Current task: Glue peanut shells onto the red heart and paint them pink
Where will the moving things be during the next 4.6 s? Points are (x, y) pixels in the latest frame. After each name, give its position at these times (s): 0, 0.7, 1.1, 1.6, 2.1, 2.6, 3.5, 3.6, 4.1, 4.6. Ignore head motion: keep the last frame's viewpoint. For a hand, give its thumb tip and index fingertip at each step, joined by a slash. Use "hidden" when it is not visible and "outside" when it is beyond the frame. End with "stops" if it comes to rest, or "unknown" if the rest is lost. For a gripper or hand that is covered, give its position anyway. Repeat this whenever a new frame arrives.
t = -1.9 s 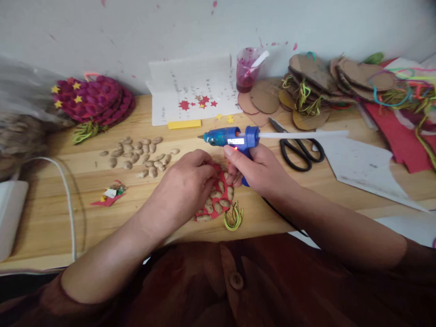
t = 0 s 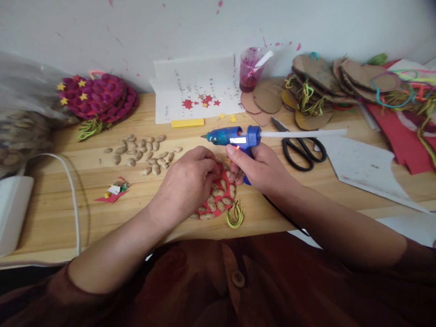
blue hot glue gun: (241, 139) (242, 139) (242, 139) (238, 138) (243, 133) (248, 122) (382, 174) (415, 178) outside (435, 180)
left hand: (215, 171)/(218, 178) (213, 171)/(218, 175) (213, 172)/(217, 176) (212, 171)/(219, 177) (216, 162)/(216, 167) (202, 138)/(197, 147) (223, 169)/(219, 169) (222, 169)/(218, 168) (222, 167)/(218, 169) (222, 163)/(219, 166)
right hand: (221, 145)/(231, 163) (221, 146)/(230, 163) (221, 146)/(231, 164) (221, 147)/(231, 164) (231, 133)/(235, 149) (252, 109)/(239, 136) (310, 197)/(311, 168) (323, 201)/(327, 167) (417, 199)/(435, 186) (409, 199)/(417, 168)

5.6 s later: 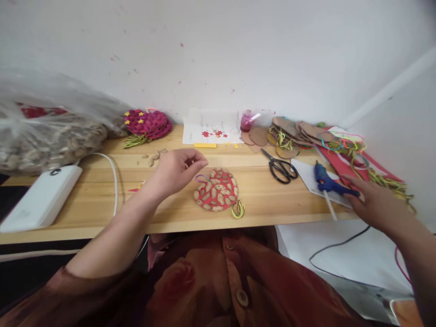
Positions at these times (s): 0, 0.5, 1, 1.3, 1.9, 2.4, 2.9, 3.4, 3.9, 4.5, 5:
red heart covered in peanut shells: (217, 190) (217, 190) (225, 183) (231, 177) (235, 132) (227, 150) stops
pile of loose peanut shells: (154, 158) (154, 158) (154, 158) (154, 158) (160, 158) (156, 157) (152, 157) (162, 153) (164, 157) (168, 155) (162, 153)
left hand: (207, 162)/(203, 167) (203, 207)/(203, 179) (213, 185)/(206, 166) (220, 178)/(212, 164) (199, 158)/(191, 145) (189, 153)/(181, 142) (190, 149)/(184, 141) (171, 164)/(176, 165) (158, 157)/(165, 156) (169, 166)/(171, 163) (171, 164)/(177, 163)
right hand: (344, 193)/(337, 180) (247, 186)/(244, 179) (240, 185)/(238, 175) (242, 178)/(243, 180) (247, 130)/(245, 141) (238, 146)/(240, 156) stops

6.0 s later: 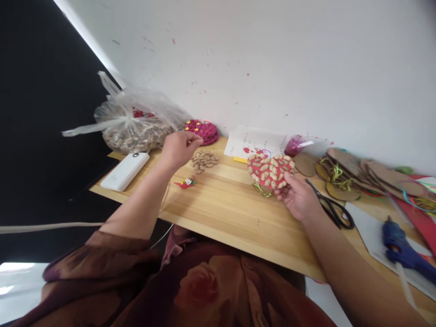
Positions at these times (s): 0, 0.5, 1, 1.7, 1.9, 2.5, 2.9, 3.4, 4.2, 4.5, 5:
red heart covered in peanut shells: (271, 173) (277, 163) (271, 167) (271, 171) (272, 175) (267, 180) (264, 185) (263, 185) (271, 171) (271, 169) (269, 165)
left hand: (201, 141)/(201, 144) (265, 174)/(258, 164) (274, 183)/(265, 177) (269, 174)/(262, 175) (266, 170)/(258, 175) (265, 167)/(257, 170) (264, 168)/(257, 171) (262, 167)/(256, 168) (271, 188)/(264, 181) (272, 188)/(265, 184) (273, 180)/(262, 179)
right hand: (283, 172)/(281, 180) (290, 171)/(286, 176) (279, 173)/(277, 174) (283, 172)/(283, 181) (286, 170)/(281, 175) (279, 174)/(277, 176) (276, 178)/(276, 183) (273, 180)/(273, 179) (286, 170)/(282, 177) stops

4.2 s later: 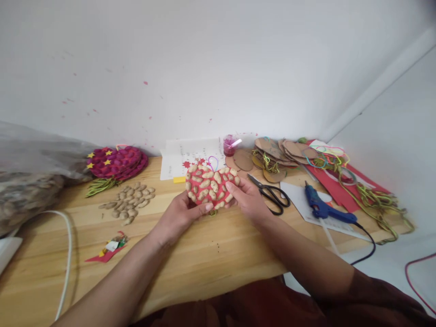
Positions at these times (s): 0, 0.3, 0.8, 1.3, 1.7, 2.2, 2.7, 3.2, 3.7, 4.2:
red heart covered in peanut shells: (212, 186) (211, 185) (207, 182) (188, 171) (190, 171) (197, 174) (206, 175) (208, 165) stops
white-handled paintbrush: (234, 144) (234, 144) (234, 144) (234, 144) (234, 144) (230, 140) (232, 134) (236, 133) (239, 132) (238, 122)
left hand: (216, 208)/(210, 199) (217, 208)/(211, 202) (214, 200)/(206, 198) (197, 187)/(192, 188) (199, 187)/(196, 188) (204, 189)/(201, 190) (208, 194)/(204, 193) (213, 173)/(207, 179) (214, 179)/(207, 181) (211, 174)/(206, 180)
right hand: (224, 183)/(225, 187) (222, 186)/(223, 186) (221, 186)/(222, 185) (274, 200)/(274, 194) (261, 178)/(264, 168) (231, 136)/(234, 137) (233, 131)/(235, 132) (238, 130)/(237, 131) (240, 132)/(240, 132) (244, 116)/(244, 119)

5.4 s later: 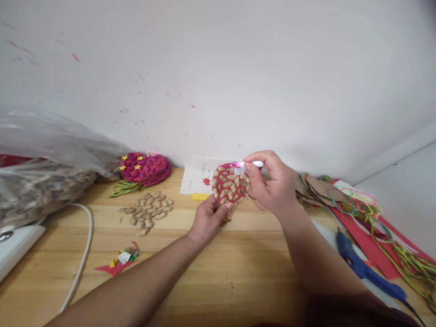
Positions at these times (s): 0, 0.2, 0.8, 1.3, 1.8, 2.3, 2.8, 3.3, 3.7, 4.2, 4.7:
left hand: (236, 203)/(230, 199) (236, 203)/(231, 197) (236, 203)/(231, 199) (235, 203)/(230, 200) (234, 203)/(231, 201) (236, 203)/(231, 201) (237, 203)/(230, 205) (236, 203)/(229, 208) stops

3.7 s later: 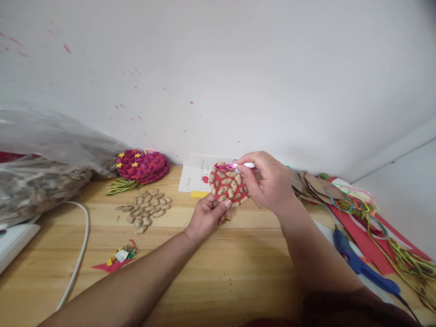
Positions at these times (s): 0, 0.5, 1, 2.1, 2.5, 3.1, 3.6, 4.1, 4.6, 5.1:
white-handled paintbrush: (236, 166) (237, 165) (240, 163) (247, 160) stops
right hand: (241, 167)/(238, 166) (243, 165)/(240, 165) (246, 163)/(242, 164) (252, 157)/(250, 159) (251, 158)/(249, 160) (251, 158)/(248, 161) (249, 160)/(245, 162) (251, 158)/(249, 159) stops

